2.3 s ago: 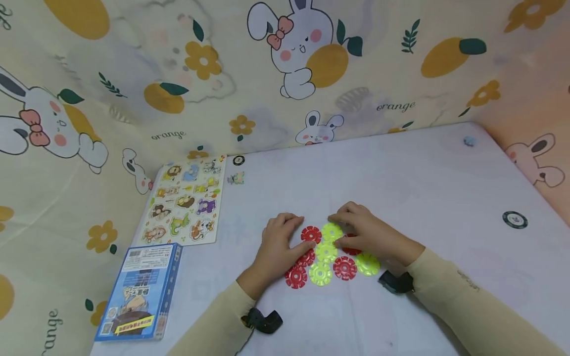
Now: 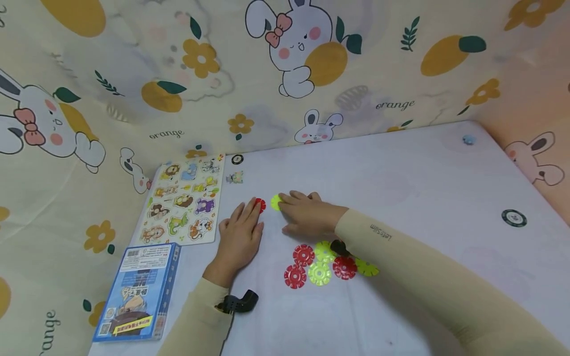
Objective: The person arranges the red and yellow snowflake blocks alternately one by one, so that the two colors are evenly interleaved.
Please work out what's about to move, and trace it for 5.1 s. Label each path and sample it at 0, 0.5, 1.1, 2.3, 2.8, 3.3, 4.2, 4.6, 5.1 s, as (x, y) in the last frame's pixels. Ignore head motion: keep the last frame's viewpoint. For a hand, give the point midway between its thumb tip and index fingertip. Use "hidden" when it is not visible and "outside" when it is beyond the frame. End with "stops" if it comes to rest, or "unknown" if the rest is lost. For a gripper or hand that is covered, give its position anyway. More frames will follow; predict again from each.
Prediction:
red snowflake block: (304, 255) (304, 255) (304, 255) (304, 244) (307, 204) (304, 203) (291, 199) stops
left hand: (267, 214) (267, 214) (276, 217) (279, 219) unknown

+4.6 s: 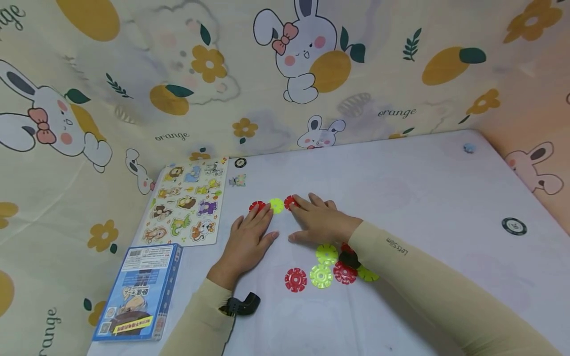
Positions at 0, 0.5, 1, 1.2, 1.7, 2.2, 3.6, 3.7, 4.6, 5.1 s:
yellow snowflake block: (327, 255) (327, 255) (327, 255) (327, 255) (326, 250) (324, 203) (310, 199) stops
right hand: (295, 222) (303, 210) (336, 227) (332, 245) (329, 246) (334, 201) (318, 219) (317, 218) (361, 217) (357, 248)

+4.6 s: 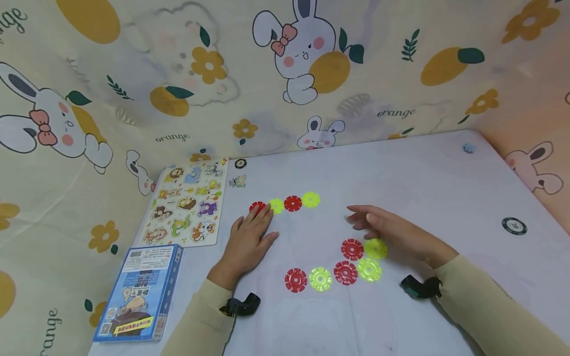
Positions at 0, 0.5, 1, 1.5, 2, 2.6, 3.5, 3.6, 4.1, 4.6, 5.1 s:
red snowflake block: (352, 249) (351, 249) (350, 215) (344, 201) (329, 195) stops
yellow snowflake block: (376, 248) (376, 248) (376, 248) (376, 248) (376, 248) (376, 248) (376, 248) (376, 248) (376, 248) (362, 246) (360, 193)
right hand: (360, 217) (356, 248) (356, 209) (352, 213) (335, 212) (331, 212) (338, 202) (348, 202) (380, 232) (371, 239) (370, 190)

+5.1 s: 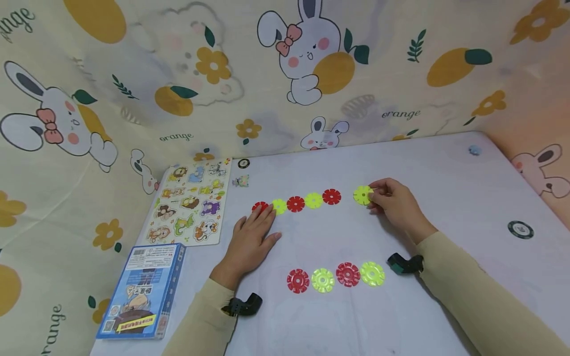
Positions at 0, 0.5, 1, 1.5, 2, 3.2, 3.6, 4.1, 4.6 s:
yellow snowflake block: (363, 195) (360, 190) (354, 192) stops
red snowflake block: (297, 281) (297, 281) (297, 281) (297, 281) (297, 281) (299, 278) (339, 220) (381, 191) (372, 189)
right hand: (374, 191) (359, 205) (353, 210) (351, 212) (351, 203) (301, 279) (345, 216) (391, 188) (373, 205)

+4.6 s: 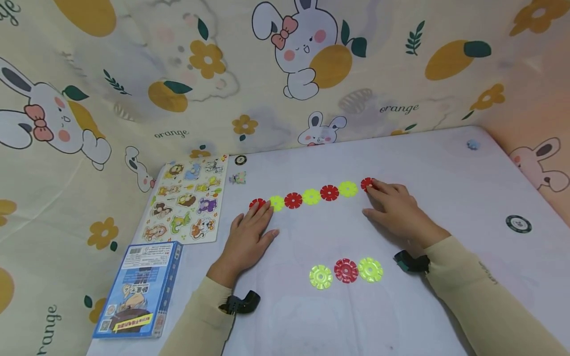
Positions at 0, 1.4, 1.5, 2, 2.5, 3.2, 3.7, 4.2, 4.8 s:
yellow snowflake block: (321, 277) (321, 277) (321, 277) (321, 277) (321, 277) (327, 254) (392, 194) (388, 183) (384, 183)
right hand: (371, 201) (366, 203) (366, 203) (357, 195) (323, 256) (332, 249) (399, 187) (390, 197) (386, 198)

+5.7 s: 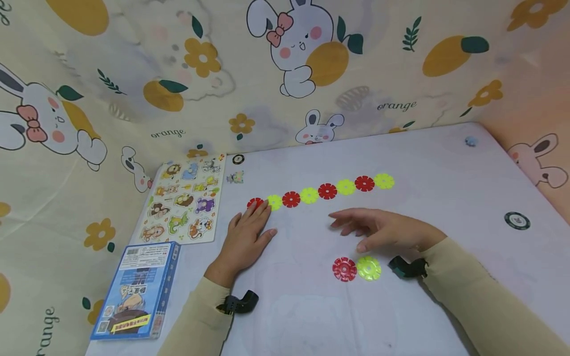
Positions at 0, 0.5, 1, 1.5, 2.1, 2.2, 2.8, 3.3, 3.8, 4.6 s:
red snowflake block: (344, 269) (345, 268) (364, 215) (414, 183) (404, 179) stops
right hand: (349, 231) (350, 266) (369, 206) (425, 175) (403, 189) (402, 190) (402, 191) (400, 189) (397, 186) (376, 266)

